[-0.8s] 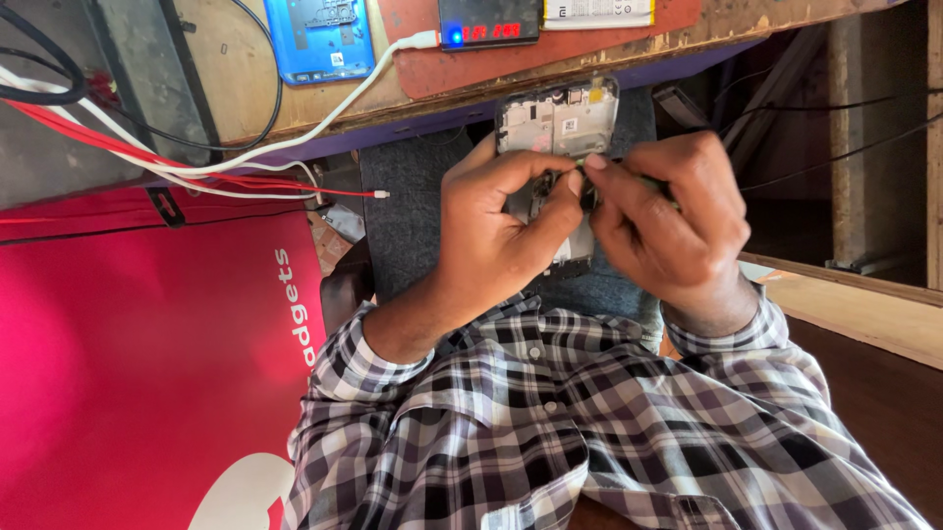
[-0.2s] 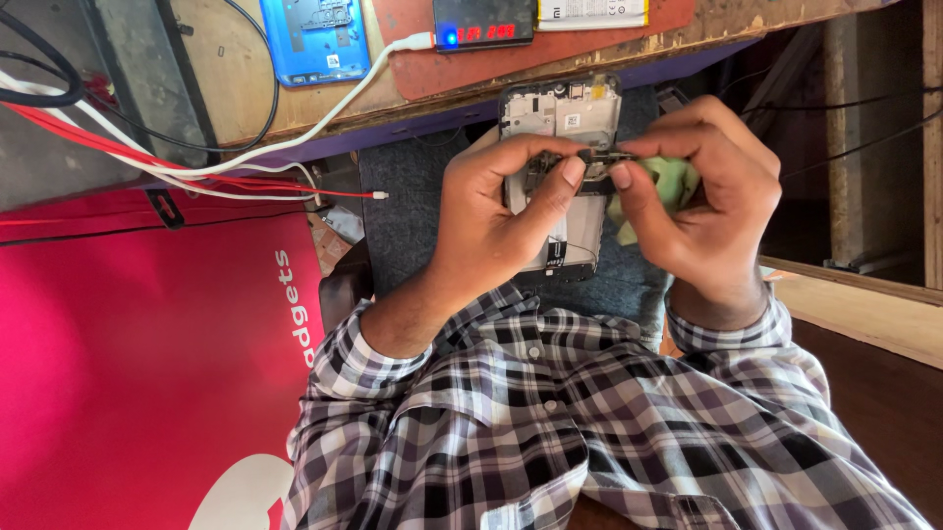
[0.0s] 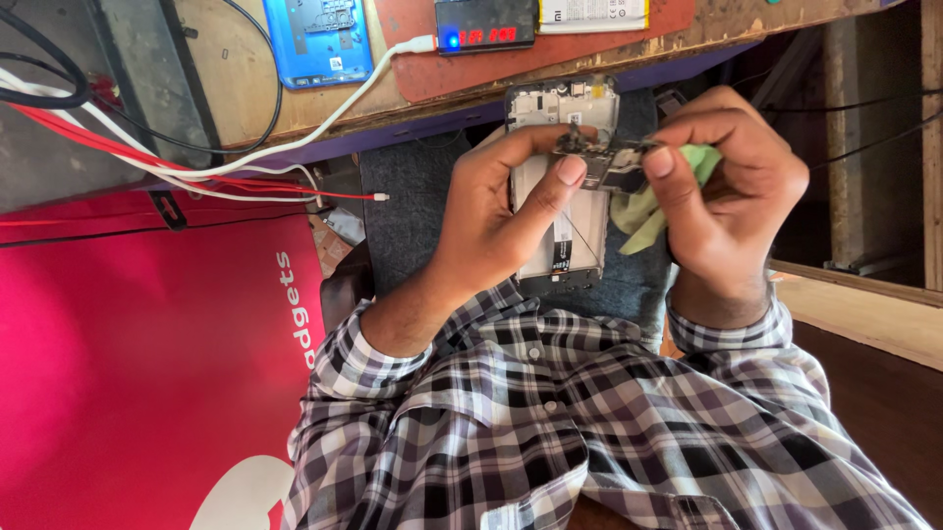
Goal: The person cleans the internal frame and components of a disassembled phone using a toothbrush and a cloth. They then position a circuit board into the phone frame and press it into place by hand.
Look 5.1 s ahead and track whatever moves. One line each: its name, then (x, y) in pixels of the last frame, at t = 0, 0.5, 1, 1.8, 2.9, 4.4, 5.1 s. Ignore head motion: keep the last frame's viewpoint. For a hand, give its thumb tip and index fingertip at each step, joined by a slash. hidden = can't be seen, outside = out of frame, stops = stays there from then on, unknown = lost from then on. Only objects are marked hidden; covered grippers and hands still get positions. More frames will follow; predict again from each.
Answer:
small circuit board: (607, 162) (602, 157) (591, 174) (597, 175) (570, 183) (557, 181) (559, 184)
light green cloth: (659, 194) (664, 190) (650, 191) (665, 190) (645, 183) (633, 198) (635, 189)
left hand: (577, 170)/(585, 148) (585, 178)/(584, 170) (595, 192)/(593, 170) (595, 190)/(594, 167) (590, 187)/(588, 161) (579, 179)/(582, 159) (584, 182)/(582, 159)
right hand: (653, 149)/(662, 146) (648, 144)/(656, 137) (615, 185)/(630, 156) (648, 150)/(658, 159) (612, 157)/(635, 150) (605, 167)/(616, 159) (602, 170)/(615, 152)

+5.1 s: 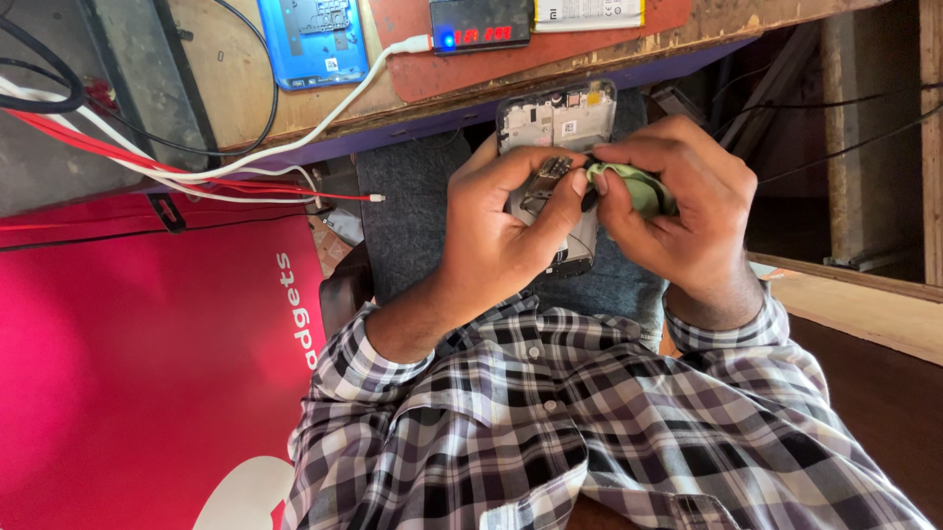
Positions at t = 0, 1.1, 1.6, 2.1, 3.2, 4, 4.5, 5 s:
disassembled phone frame: (554, 180) (557, 178) (559, 178) (563, 183) (562, 180) (556, 185) (529, 168) (532, 169)
small circuit board: (556, 184) (556, 191) (553, 189) (561, 191) (557, 191) (554, 186) (544, 159) (547, 160)
light green cloth: (632, 188) (632, 194) (633, 196) (636, 199) (629, 208) (630, 210) hidden hidden
left hand: (580, 181)/(578, 159) (584, 189)/(583, 165) (582, 186)/(583, 163) (590, 191)/(589, 166) (586, 188)/(585, 165) (581, 183)/(579, 164) (547, 151)/(546, 141) (554, 155)/(552, 142)
right hand: (599, 169)/(611, 151) (598, 169)/(612, 154) (596, 170)/(611, 155) (602, 171)/(621, 158) (605, 169)/(618, 162) (634, 144)/(636, 143) (774, 9)/outside (745, 1)/outside

